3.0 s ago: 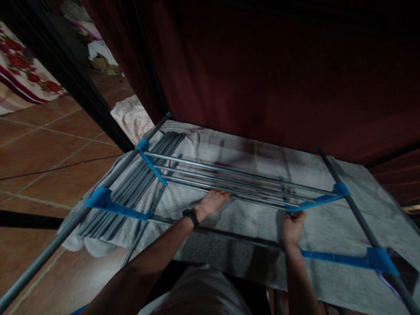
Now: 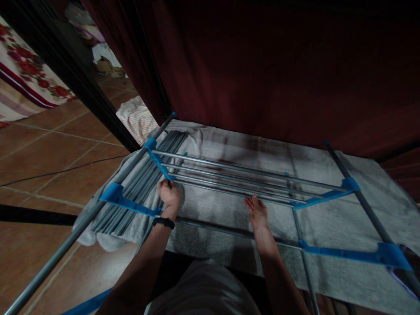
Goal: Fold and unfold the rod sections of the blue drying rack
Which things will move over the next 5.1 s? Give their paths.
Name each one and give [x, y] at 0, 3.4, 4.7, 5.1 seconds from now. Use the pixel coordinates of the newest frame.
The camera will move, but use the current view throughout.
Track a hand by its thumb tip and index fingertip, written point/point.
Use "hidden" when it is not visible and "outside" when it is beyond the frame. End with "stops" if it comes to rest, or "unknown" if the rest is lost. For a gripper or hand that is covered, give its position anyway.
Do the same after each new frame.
metal drying rack with blue connectors: [224, 212] [230, 209] [240, 209] [238, 199]
left hand: [172, 183]/[172, 184] [176, 179]/[171, 168] [172, 164]/[172, 167] [181, 156]/[181, 158]
right hand: [253, 194]/[254, 203] [299, 207]/[305, 201] [315, 200]/[311, 199] [320, 194]/[318, 196]

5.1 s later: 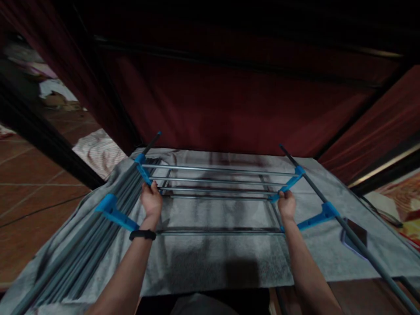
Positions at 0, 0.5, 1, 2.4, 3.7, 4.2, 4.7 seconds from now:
left hand: [154, 184]/[155, 186] [157, 178]/[157, 180] [156, 180]/[156, 182] [160, 175]/[159, 176] [170, 196]/[159, 191] unknown
right hand: [281, 193]/[280, 195] [280, 188]/[278, 188] [273, 188]/[272, 189] [275, 187]/[274, 186] [263, 205]/[268, 196] [278, 230]/[278, 224] [279, 223]/[275, 221]

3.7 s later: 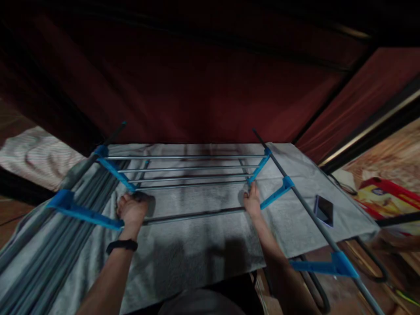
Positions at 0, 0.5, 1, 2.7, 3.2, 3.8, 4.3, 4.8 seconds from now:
single metal rod: hidden hidden hidden hidden hidden [141, 133] [193, 201] [195, 225]
right hand: [246, 194]/[251, 184] [260, 216]/[261, 210] [261, 210]/[258, 207] [236, 234]/[233, 223] [236, 232]/[232, 223] [236, 232]/[230, 222] [256, 222]/[256, 216] [263, 211]/[265, 214]

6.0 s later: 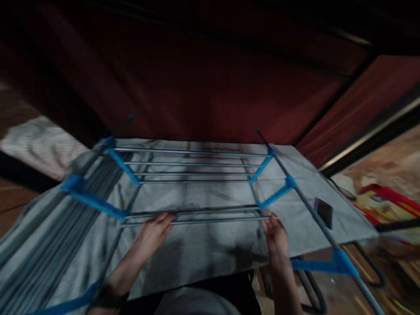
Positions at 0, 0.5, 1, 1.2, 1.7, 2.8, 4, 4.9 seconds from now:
single metal rod: [200, 221] [202, 216] [187, 220] [187, 219] [196, 217] [198, 214] [248, 182] [189, 225]
left hand: [169, 224]/[174, 221] [162, 216]/[167, 217] [173, 223]/[174, 220] [177, 223]/[181, 219] [182, 222]/[186, 221] [190, 219]/[189, 216] [186, 218]/[185, 209] [193, 231]/[200, 215]

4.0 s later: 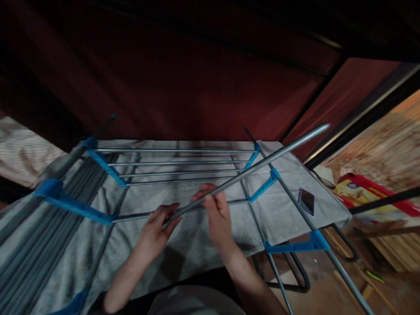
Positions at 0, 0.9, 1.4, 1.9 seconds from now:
single metal rod: [236, 179] [181, 224] [176, 225] [177, 223]
left hand: [178, 218]/[177, 209] [186, 230]/[192, 214] [173, 228]/[173, 225] [171, 227]/[171, 224]
right hand: [208, 195]/[203, 190] [191, 225]/[186, 225] [220, 215]/[215, 212] [253, 208]/[253, 205]

